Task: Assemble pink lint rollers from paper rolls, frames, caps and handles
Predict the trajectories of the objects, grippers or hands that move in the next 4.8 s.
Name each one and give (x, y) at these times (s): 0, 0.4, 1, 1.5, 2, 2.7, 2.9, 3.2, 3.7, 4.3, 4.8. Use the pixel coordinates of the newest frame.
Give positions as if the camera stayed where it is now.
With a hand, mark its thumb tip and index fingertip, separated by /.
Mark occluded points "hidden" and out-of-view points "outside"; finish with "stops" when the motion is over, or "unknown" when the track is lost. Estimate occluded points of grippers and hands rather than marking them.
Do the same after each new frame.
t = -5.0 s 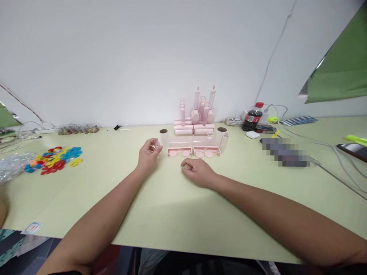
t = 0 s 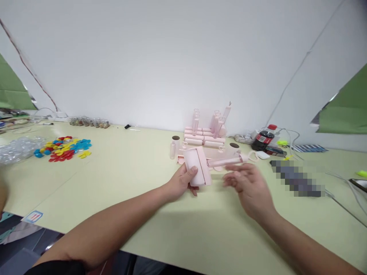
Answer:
pink lint roller frame: (204, 166) (230, 166) (221, 170) (229, 176) (223, 176) (203, 180) (211, 173) (219, 188) (219, 204) (230, 205) (230, 205)
white paper roll: (195, 167) (221, 164) (213, 169) (222, 181) (216, 182) (193, 172) (197, 175) (203, 189) (205, 191) (188, 176) (188, 167)
clear pink handle tube: (226, 161) (252, 169) (241, 169) hidden hidden (218, 198) (213, 191) (226, 211) (234, 219) (249, 209) (249, 209)
pink heart-loop handle cap: (250, 157) (272, 172) (262, 170) hidden hidden (246, 222) (226, 197) (247, 222) (255, 234) (275, 226) (275, 226)
left hand: (201, 170)/(204, 169) (192, 173)/(186, 162) (188, 172)/(188, 159) (188, 174)/(181, 153) (188, 172)/(179, 152) (200, 174)/(197, 163) (202, 184)/(199, 164) (211, 202)/(209, 177) (210, 201)/(206, 177) (194, 168)/(185, 161) (185, 154)/(178, 156)
right hand: (233, 170)/(236, 166) (233, 161)/(235, 169) (224, 165)/(226, 173) (225, 161)/(212, 168) (217, 158)/(211, 170) (210, 188)/(205, 182) (223, 174)/(216, 171) (213, 195)/(210, 188) (221, 204)/(219, 187) (224, 183)/(220, 181) (200, 177)/(189, 165)

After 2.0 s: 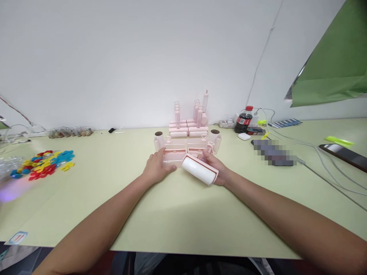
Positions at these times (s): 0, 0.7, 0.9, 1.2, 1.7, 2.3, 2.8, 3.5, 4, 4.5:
pink lint roller frame: (203, 164) (179, 172) (185, 164) (191, 177) (188, 192) (194, 192) stops
translucent pink roller cover: (174, 157) (169, 160) stops
white paper roll: (198, 171) (173, 165) (177, 168) (183, 180) (186, 182) (171, 170) (169, 162) (172, 160) (163, 149) (172, 159)
round pink roll end cap: hidden hidden hidden hidden hidden hidden (183, 168) (188, 162) (184, 177) (185, 176)
clear pink handle tube: hidden (201, 185) (197, 179) (210, 195) (217, 202) (229, 190) stops
pink heart-loop handle cap: hidden (228, 202) (209, 183) (229, 202) (236, 211) (252, 200) stops
left hand: (175, 166)/(165, 148) (180, 166)/(179, 156) (184, 175)/(180, 157) (194, 190)/(191, 167) (192, 190)/(188, 167) (177, 161)/(168, 156) (166, 150)/(161, 152) (170, 151)/(161, 154) (157, 144)/(155, 150) (165, 148)/(172, 153)
right hand: (199, 148)/(195, 161) (192, 178)/(188, 173) (202, 162)/(197, 161) (194, 184)/(190, 178) (201, 190)/(198, 176) (209, 170)/(205, 169) (182, 169)/(172, 159) (188, 164)/(178, 156) (186, 179)/(181, 177) (177, 164)/(179, 148)

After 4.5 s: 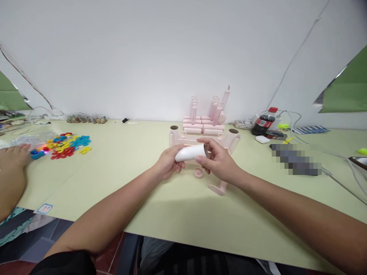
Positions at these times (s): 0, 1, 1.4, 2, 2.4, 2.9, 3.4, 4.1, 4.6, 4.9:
pink lint roller frame: (221, 187) (221, 187) (221, 187) (223, 180) (207, 176) (205, 175) (208, 174) (207, 174) (186, 148) (192, 154)
white paper roll: (191, 153) (168, 148) stops
round pink roll end cap: (176, 158) (187, 175) hidden hidden hidden hidden hidden hidden (188, 169) (188, 169)
clear pink handle tube: (247, 192) (247, 192) (247, 192) (231, 182) (215, 179) (216, 173) (216, 175) (215, 175) (210, 183) (189, 196)
left hand: (183, 142)/(188, 148) (185, 171)/(189, 173) (194, 174)/(195, 173) (205, 171)/(204, 176) (209, 171)/(204, 173) (206, 168)/(203, 170) (202, 176)/(206, 172) (204, 174)/(206, 172) (186, 148)/(183, 149) (185, 156)/(186, 156)
right hand: (195, 158)/(196, 143) (170, 147)/(164, 139) (213, 155)/(214, 153) (228, 188)/(233, 186) (210, 185)/(211, 184) (215, 182)/(227, 187) (214, 183)/(220, 187) (213, 187)/(218, 190) (207, 188)/(215, 190) (190, 196)/(191, 191)

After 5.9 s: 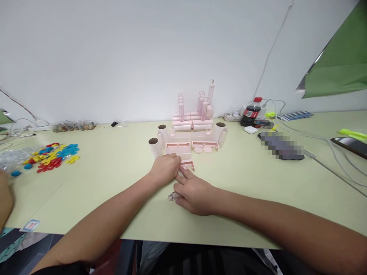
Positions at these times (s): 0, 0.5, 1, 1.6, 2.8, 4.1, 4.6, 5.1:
pink lint roller frame: (186, 165) (183, 163) (176, 162) stops
clear pink handle tube: (174, 197) (178, 195) (179, 189) (180, 185) (179, 168) (175, 171) (175, 170) (180, 173)
pink heart-loop handle cap: hidden hidden hidden hidden (193, 179) (193, 183) (195, 189) (199, 178)
left hand: (177, 164)/(175, 167) (174, 170)/(171, 172) (172, 169)/(168, 175) (172, 166)/(168, 172) (189, 169)/(186, 182) (186, 172)/(181, 184) (177, 161)/(174, 179) (192, 178)/(188, 185)
right hand: (175, 200)/(178, 194) (180, 199)/(183, 192) (182, 193)/(183, 187) (182, 190)/(182, 184) (184, 180)/(187, 178) (183, 185)/(188, 182) (186, 191)/(186, 191) (185, 181)/(182, 172)

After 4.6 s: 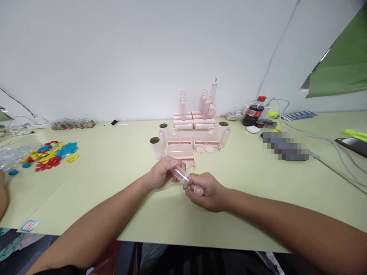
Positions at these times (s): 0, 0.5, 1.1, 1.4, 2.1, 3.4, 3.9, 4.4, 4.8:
clear pink handle tube: (177, 170) (182, 173) (189, 165) (161, 142) (154, 145) hidden (157, 153) stops
pink heart-loop handle cap: (198, 190) (202, 179) (200, 176) (194, 175) (184, 176) hidden (170, 146) stops
pink lint roller with heart handle: (213, 97) (213, 97) (213, 97) (213, 97) (213, 97) (213, 97) (225, 93) (236, 90) (245, 87)
left hand: (179, 162)/(176, 179) (195, 179)/(190, 186) (190, 170)/(183, 172) (165, 149)/(157, 152) (157, 149)/(153, 148) (163, 147)/(163, 151) (184, 167)/(183, 172) stops
right hand: (188, 192)/(188, 192) (187, 182)/(184, 172) (186, 179)/(187, 166) (189, 180)/(187, 172) (184, 177)/(180, 173) (203, 105)/(202, 101) unknown

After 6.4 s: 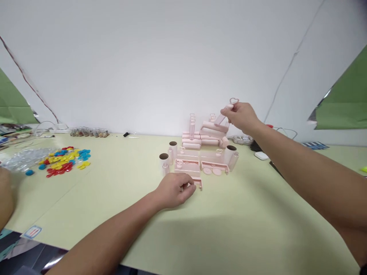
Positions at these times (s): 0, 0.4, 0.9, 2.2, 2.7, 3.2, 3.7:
pink lint roller with heart handle: (218, 122) (224, 163) (288, 157) (265, 166) (226, 203) (226, 207) (233, 210)
translucent pink roller cover: (213, 133) (205, 175) (205, 148) (217, 173) (224, 171) stops
left hand: (193, 186)/(191, 190) (210, 191)/(201, 166) (216, 155)/(204, 145) (230, 178)/(225, 162) (229, 199)/(220, 184) (229, 201)/(224, 193) (238, 203)/(234, 195)
right hand: (221, 113)/(226, 117) (250, 145)/(245, 151) (309, 144)/(304, 161) (285, 152)/(276, 164) (251, 183)/(240, 179) (238, 195)/(239, 187) (248, 200)/(246, 187)

